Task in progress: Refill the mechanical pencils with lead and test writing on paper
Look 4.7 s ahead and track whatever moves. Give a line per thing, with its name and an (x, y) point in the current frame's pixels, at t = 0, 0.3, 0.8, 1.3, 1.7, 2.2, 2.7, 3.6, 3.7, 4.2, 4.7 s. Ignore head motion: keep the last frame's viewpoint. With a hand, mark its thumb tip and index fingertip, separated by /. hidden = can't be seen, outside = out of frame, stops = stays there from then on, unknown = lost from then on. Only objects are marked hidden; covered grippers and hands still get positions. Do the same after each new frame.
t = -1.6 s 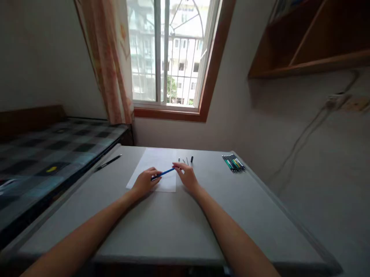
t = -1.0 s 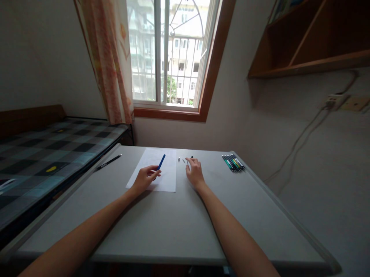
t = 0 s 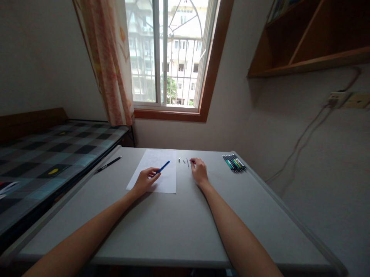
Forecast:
black pen grip sleeve: (193, 160) (183, 162) (177, 165) (171, 170) (171, 170) (171, 170) (171, 170) (166, 167) (166, 166) (165, 167) (170, 171)
thin pen refill: (188, 163) (188, 163) (188, 163) (188, 163) (188, 163) (187, 163) (194, 165) (181, 163) (180, 163) (178, 165) (176, 169)
right hand: (192, 163)/(190, 161) (183, 164)/(182, 162) (176, 167)/(174, 164) (173, 171)/(171, 168) (178, 167)/(175, 167) (186, 171)/(188, 170) (200, 169)/(200, 170) (188, 163)/(186, 161) (188, 163)/(186, 162) (186, 164)/(185, 162) (179, 169)/(180, 168)

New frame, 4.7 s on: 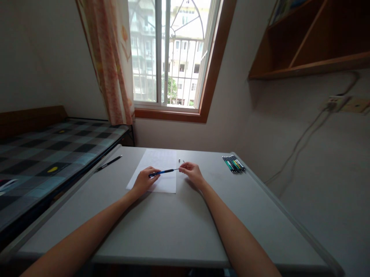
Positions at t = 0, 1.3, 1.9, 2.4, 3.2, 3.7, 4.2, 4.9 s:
small pen spring: (184, 161) (184, 161) hidden hidden (184, 168) (177, 166) (176, 167) (175, 170)
right hand: (179, 169)/(180, 168) (176, 170)/(177, 171) (183, 167)/(180, 163) (179, 173)/(181, 164) (187, 170)/(187, 170) (179, 168)/(178, 167) (179, 168)/(178, 168) (177, 171)/(175, 170)

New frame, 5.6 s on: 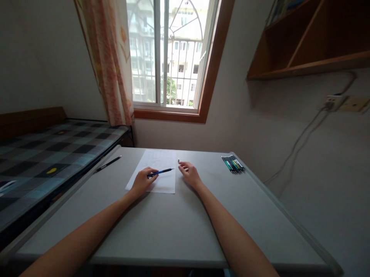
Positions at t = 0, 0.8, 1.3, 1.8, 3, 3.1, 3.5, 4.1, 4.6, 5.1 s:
silver cone pen tip: (179, 161) (182, 163) (184, 164) (178, 169) (176, 170) (176, 170) (176, 171) (175, 172) (175, 172) hidden
right hand: (179, 167)/(178, 164) (178, 165)/(178, 161) (183, 164)/(184, 164) (178, 170)/(178, 168) (177, 172)/(176, 170) (177, 172)/(176, 170) (176, 172)/(176, 170) (176, 173)/(175, 172) (176, 172)/(175, 171) (175, 173)/(171, 172)

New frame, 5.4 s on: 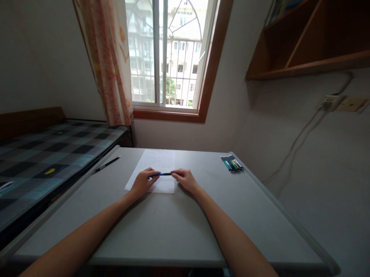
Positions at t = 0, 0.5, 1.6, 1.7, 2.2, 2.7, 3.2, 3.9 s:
blue pen barrel: (161, 175) (164, 167) stops
black pen grip sleeve: (168, 174) (173, 168) stops
left hand: (159, 177)/(162, 174) (154, 168)/(152, 162) (151, 165)/(150, 162) stops
right hand: (173, 175)/(170, 174) (177, 169)/(175, 169) (176, 171)/(172, 168) (175, 171)/(172, 167) (177, 170)/(177, 168) (179, 166)/(178, 172) (180, 165)/(178, 164) (179, 167)/(178, 165)

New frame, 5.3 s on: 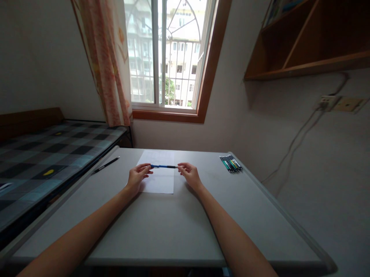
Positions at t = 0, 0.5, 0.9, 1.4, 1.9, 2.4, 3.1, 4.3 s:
right hand: (178, 167)/(177, 166) (178, 168)/(178, 173) (180, 166)/(179, 174) (177, 169)/(178, 176) (178, 167)/(178, 176) (175, 171)/(176, 171) stops

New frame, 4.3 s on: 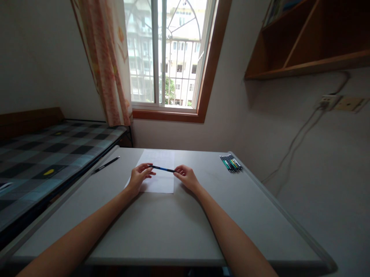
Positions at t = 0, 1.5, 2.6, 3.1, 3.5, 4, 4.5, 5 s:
blue pen barrel: (163, 168) (163, 173) (189, 165) stops
black pen grip sleeve: (171, 171) hidden (179, 167) stops
white sheet of paper: (154, 169) (154, 169) (154, 169) (154, 169) (155, 170) (169, 171) (176, 177) (177, 177)
left hand: (153, 169)/(153, 165) (160, 175)/(158, 174) (159, 173)/(160, 175) (150, 170)/(150, 167) (142, 174)/(137, 172) (155, 179)/(153, 172) (159, 186)/(160, 176) (159, 187)/(160, 176)
right hand: (174, 174)/(175, 172) (170, 175)/(164, 170) (201, 159)/(194, 164) stops

